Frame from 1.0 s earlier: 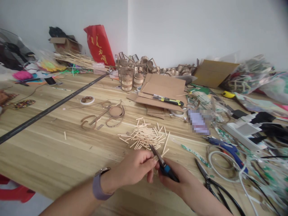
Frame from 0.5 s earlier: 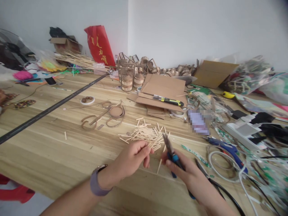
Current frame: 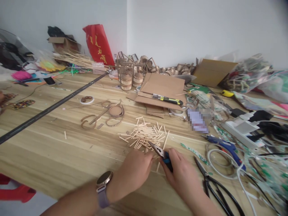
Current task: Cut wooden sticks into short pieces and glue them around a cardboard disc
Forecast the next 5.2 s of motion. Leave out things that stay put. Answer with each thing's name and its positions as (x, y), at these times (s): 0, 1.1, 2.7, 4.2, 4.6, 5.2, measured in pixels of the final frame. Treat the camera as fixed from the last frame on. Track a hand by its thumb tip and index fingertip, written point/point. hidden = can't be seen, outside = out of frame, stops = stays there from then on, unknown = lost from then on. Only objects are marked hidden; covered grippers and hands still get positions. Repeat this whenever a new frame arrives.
blue and black pliers: (165, 157) (165, 159) (181, 145) (161, 163) (159, 166) (154, 174)
wooden stick section: (155, 158) (155, 164) hidden hidden hidden hidden
left hand: (153, 158)/(157, 159) (163, 158)/(159, 168) unknown
right hand: (161, 157)/(163, 158) (159, 164)/(159, 152) (174, 146)/(176, 141) (162, 158)/(161, 162) (159, 162)/(160, 166) (152, 170)/(155, 173)

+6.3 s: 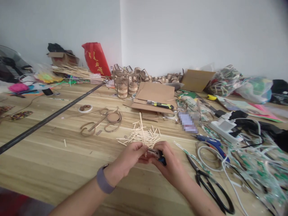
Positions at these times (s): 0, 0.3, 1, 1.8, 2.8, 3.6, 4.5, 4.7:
blue and black pliers: (160, 157) (159, 155) (163, 154) (164, 154) (154, 158) (165, 153) (158, 158) (157, 158)
long wooden stick: (143, 134) (146, 133) (145, 132) (145, 140) (142, 131) (146, 131) (152, 141) (153, 141)
short wooden stick piece: hidden hidden (150, 149) (150, 151) (149, 150) (142, 150) (144, 158) (144, 159)
left hand: (153, 147)/(150, 153) (155, 148)/(154, 154) (154, 147)/(157, 150) (152, 147)/(152, 150) (150, 143)/(151, 148) (148, 144)/(147, 151) (152, 153)/(150, 162) (152, 153)/(150, 163)
right hand: (154, 155)/(153, 151) (153, 157)/(153, 151) (150, 151)/(155, 155) (151, 154)/(156, 154) (151, 167)/(147, 164) (163, 159)/(161, 161) (160, 169)/(153, 167) (159, 169)/(153, 167)

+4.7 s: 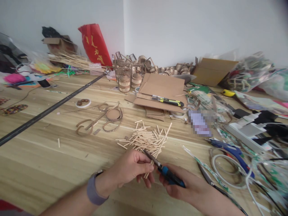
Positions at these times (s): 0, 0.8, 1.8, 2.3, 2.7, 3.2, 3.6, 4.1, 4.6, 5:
blue and black pliers: (164, 171) (164, 171) (163, 169) (162, 169) (162, 170) (177, 158) (165, 163) (161, 162) (161, 161) (168, 163)
long wooden stick: (159, 150) (159, 151) (158, 148) (160, 150) (161, 151) (150, 136) (170, 159) (169, 162) (170, 161) (151, 134)
left hand: (158, 166)/(155, 176) (158, 167)/(154, 178) (155, 162)/(150, 173) (156, 165)/(153, 174) (157, 165)/(153, 174) (148, 148)/(147, 156) (154, 167)/(151, 180) (149, 168)/(149, 175) unknown
right hand: (167, 188)/(159, 182) (162, 183)/(158, 184) (163, 182)/(159, 180) (162, 182)/(158, 180) (161, 179)/(156, 179) (167, 162)/(166, 163) (161, 165)/(160, 160) (159, 164)/(159, 160) (160, 165)/(158, 159) (162, 171)/(160, 170)

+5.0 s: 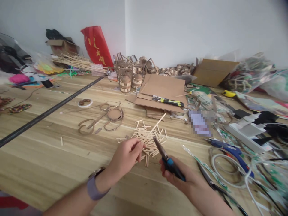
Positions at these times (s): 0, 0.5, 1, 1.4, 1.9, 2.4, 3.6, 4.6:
blue and black pliers: (168, 161) (163, 165) (162, 166) (161, 166) (161, 167) (160, 166) (165, 160) (184, 151)
long wooden stick: (151, 133) (162, 142) (164, 147) (165, 147) (165, 147) (165, 146) (171, 157) (184, 149)
left hand: (144, 141)/(144, 152) (152, 153)/(150, 164) (154, 158)/(152, 170) (153, 158)/(148, 173) (151, 159)/(145, 170) (151, 158)/(144, 170) unknown
right hand: (162, 168)/(160, 168) (159, 176)/(158, 176) (158, 176)/(155, 175) (157, 176)/(156, 177) (158, 178)/(156, 178) (157, 173)/(153, 173) (162, 161)/(161, 158) (175, 152)/(174, 153)

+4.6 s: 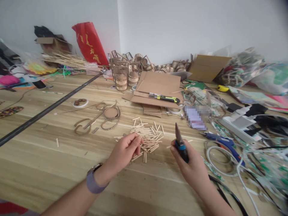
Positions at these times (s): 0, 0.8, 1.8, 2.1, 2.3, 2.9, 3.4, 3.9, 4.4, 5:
blue and black pliers: (180, 146) (158, 169) (191, 154) (193, 154) (192, 153) (183, 157) (165, 161) (171, 157) (163, 156) (165, 157)
long wooden stick: (180, 144) (166, 153) (171, 157) (168, 160) (168, 160) (150, 140) (150, 144) (144, 135) (150, 140) (151, 141)
left hand: (142, 137)/(143, 146) (159, 165)/(157, 171) (158, 169)/(153, 182) (153, 164)/(151, 171) (157, 165)/(154, 176) (154, 146)/(154, 158) (156, 151)/(156, 159) (150, 144)/(153, 149) (157, 153)/(159, 158) (157, 153)/(160, 155)
right hand: (172, 147)/(171, 148) (166, 174)/(152, 158) (178, 152)/(176, 150) (179, 151)/(177, 154) (178, 151)/(176, 155) (165, 157)/(168, 145) (152, 164)/(156, 148) (156, 158)/(158, 153) (150, 159)/(152, 152) (151, 159)/(150, 154)

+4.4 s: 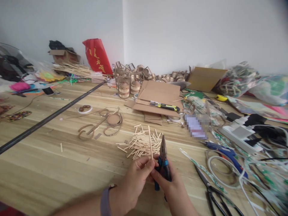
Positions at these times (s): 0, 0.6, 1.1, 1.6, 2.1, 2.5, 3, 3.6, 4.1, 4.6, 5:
blue and black pliers: (163, 164) (166, 165) (165, 162) (166, 170) (163, 171) (163, 172) (162, 172) (160, 169) (161, 170) (162, 167) (170, 161)
long wooden stick: (151, 147) (152, 148) (144, 141) (154, 149) (158, 156) (159, 157) (159, 157) (158, 154) (158, 156) (157, 146) (161, 155)
short wooden stick piece: hidden hidden (144, 159) (146, 167) hidden hidden hidden hidden hidden hidden hidden
left hand: (157, 160)/(159, 166) (158, 160)/(161, 162) (151, 149)/(151, 159) (156, 160)/(155, 169) (161, 168)/(157, 177) (160, 167)/(156, 177) (160, 168)/(155, 177) (156, 166)/(152, 173) (158, 164)/(154, 173) (154, 155)/(151, 164) (151, 163)/(150, 175)
right hand: (151, 166)/(153, 159) (152, 167)/(151, 162) (159, 169)/(156, 165) (166, 183)/(160, 179) (163, 185)/(155, 181) (163, 186)/(155, 181) (163, 184)/(156, 184) (159, 178)/(153, 180) (161, 181)/(153, 179) (159, 175)/(156, 174) (165, 164)/(161, 155)

